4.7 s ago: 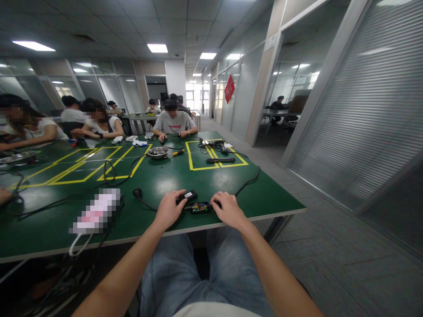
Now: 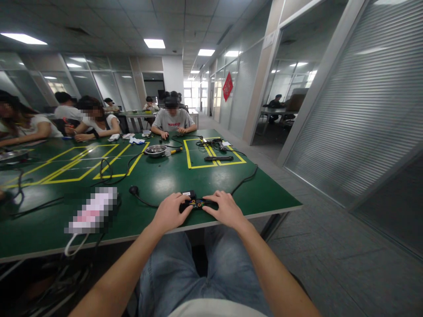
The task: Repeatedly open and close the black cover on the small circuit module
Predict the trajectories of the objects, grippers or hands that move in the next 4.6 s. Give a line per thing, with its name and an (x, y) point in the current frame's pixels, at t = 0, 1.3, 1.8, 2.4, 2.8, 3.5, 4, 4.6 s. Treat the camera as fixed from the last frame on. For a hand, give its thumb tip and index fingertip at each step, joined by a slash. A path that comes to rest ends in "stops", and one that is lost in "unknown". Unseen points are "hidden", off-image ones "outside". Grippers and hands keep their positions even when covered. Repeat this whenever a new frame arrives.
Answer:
black plastic cover with white label: (188, 195) (188, 195) (188, 195) (193, 194) (199, 202) (193, 194) stops
left hand: (190, 204)/(190, 201) (184, 205)/(188, 206) (184, 206)/(188, 206) (187, 198)/(193, 192) (192, 205)/(201, 196) (189, 196)/(193, 186) (195, 209)/(196, 203) (186, 204)/(188, 207)
right hand: (203, 207)/(202, 200) (212, 201)/(210, 205) (211, 201)/(210, 206) (212, 200)/(209, 203) (212, 200)/(210, 203) (213, 201)/(210, 204) (204, 207)/(205, 202) (211, 200)/(212, 205)

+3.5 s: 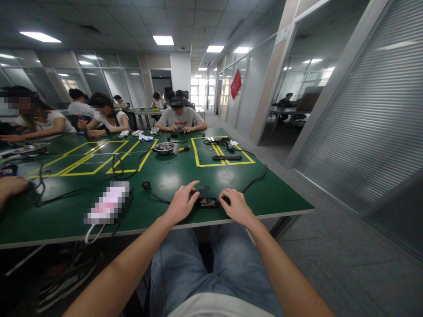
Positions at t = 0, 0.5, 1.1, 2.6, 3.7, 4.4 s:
left hand: (197, 193)/(201, 183) (204, 206)/(204, 200) (195, 201)/(196, 204) (191, 192)/(195, 185) (190, 194)/(192, 191) (198, 205)/(200, 200)
right hand: (221, 200)/(218, 202) (212, 205)/(212, 200) (219, 198)/(220, 203) (216, 197)/(214, 200) (216, 198)/(215, 201) (212, 203)/(211, 199)

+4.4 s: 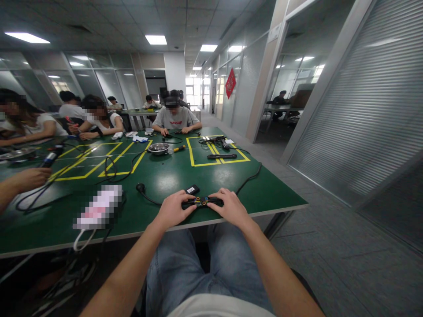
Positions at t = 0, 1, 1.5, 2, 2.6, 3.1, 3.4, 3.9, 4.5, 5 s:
black plastic cover with white label: (191, 190) (191, 190) (188, 195) (189, 209) (200, 204) (199, 206) (197, 205) (197, 206) (203, 200) (202, 201)
left hand: (193, 205)/(195, 200) (188, 194)/(193, 191) (187, 197)/(190, 195) (195, 215)/(203, 207) (193, 213)/(200, 203) (192, 213)/(200, 202) (190, 215)/(199, 201) (188, 216)/(199, 202) (200, 207)/(204, 196) (197, 207)/(202, 197)

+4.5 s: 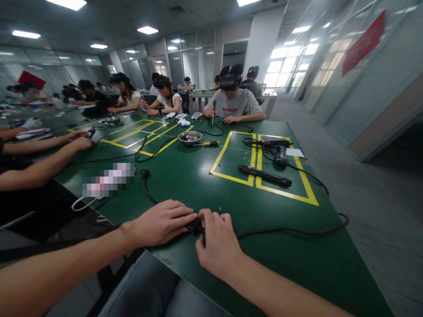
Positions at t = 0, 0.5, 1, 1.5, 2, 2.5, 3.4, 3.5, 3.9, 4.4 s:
black plastic cover with white label: (194, 224) (194, 223) (196, 220) (199, 216) (198, 216) (190, 205) (190, 198) (189, 197) (193, 216) (192, 192)
left hand: (187, 229)/(201, 218) (187, 225)/(200, 216) (191, 225)/(202, 215) (192, 221)/(204, 211) (194, 218)/(204, 209) (187, 206)/(193, 203) (189, 199)/(196, 195) (188, 200)/(195, 195) (188, 219)/(202, 214) (189, 196)/(194, 191)
right hand: (201, 236)/(196, 222) (203, 230)/(198, 226) (204, 225)/(201, 217) (206, 221)/(204, 214) (210, 220)/(208, 215) (210, 221)/(209, 221) (207, 224)/(203, 226) (206, 224)/(203, 227) (206, 224)/(203, 226) (206, 224)/(202, 223)

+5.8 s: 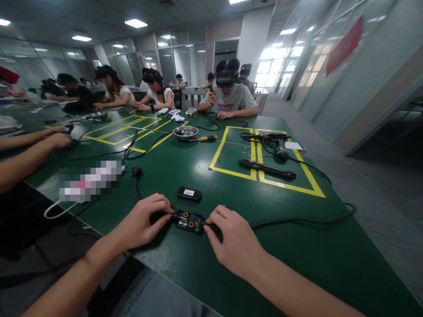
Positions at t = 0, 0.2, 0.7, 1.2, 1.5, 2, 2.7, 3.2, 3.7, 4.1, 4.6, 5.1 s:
black plastic cover with white label: (189, 194) (189, 194) (188, 204) (191, 212) (190, 200) (188, 200) (188, 200) (189, 199) (193, 223) (190, 195) (192, 204) (192, 204)
left hand: (170, 213)/(172, 218) (172, 210)/(174, 217) (184, 209)/(197, 199) (187, 215)/(198, 208) (184, 204)/(191, 198) (177, 224)/(185, 213) (174, 218)/(175, 223) (186, 204)/(194, 198) (184, 228)/(199, 222) (185, 204)/(191, 195) (177, 222)/(186, 214) (180, 227)/(186, 216)
right hand: (207, 226)/(207, 231) (207, 226)/(207, 231) (211, 228)/(210, 231) (210, 227)/(209, 230) (202, 228)/(199, 217) (200, 230)/(197, 216) (209, 233)/(209, 236) (208, 231)/(209, 235) (208, 230)/(209, 234) (209, 230)/(209, 233) (198, 236)/(196, 221) (201, 235)/(199, 220)

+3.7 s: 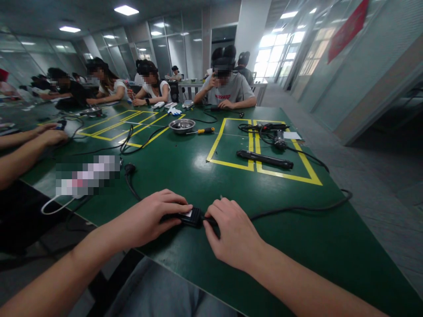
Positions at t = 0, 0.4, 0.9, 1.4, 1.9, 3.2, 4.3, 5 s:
black plastic cover with white label: (190, 215) (187, 187) (189, 196) (189, 196) (189, 196) (189, 217) stops
left hand: (181, 220)/(196, 214) (182, 196)/(188, 188) (174, 215)/(184, 206) (177, 219)/(183, 209) (173, 213)/(169, 217) (181, 222)/(195, 216) (183, 223)/(195, 210) (184, 224)/(196, 213)
right hand: (206, 221)/(206, 225) (206, 221)/(207, 224) (196, 227)/(193, 213) (198, 226)/(196, 212) (208, 221)/(209, 225) (208, 222)/(205, 221) (197, 227)/(199, 215) (196, 227)/(198, 214)

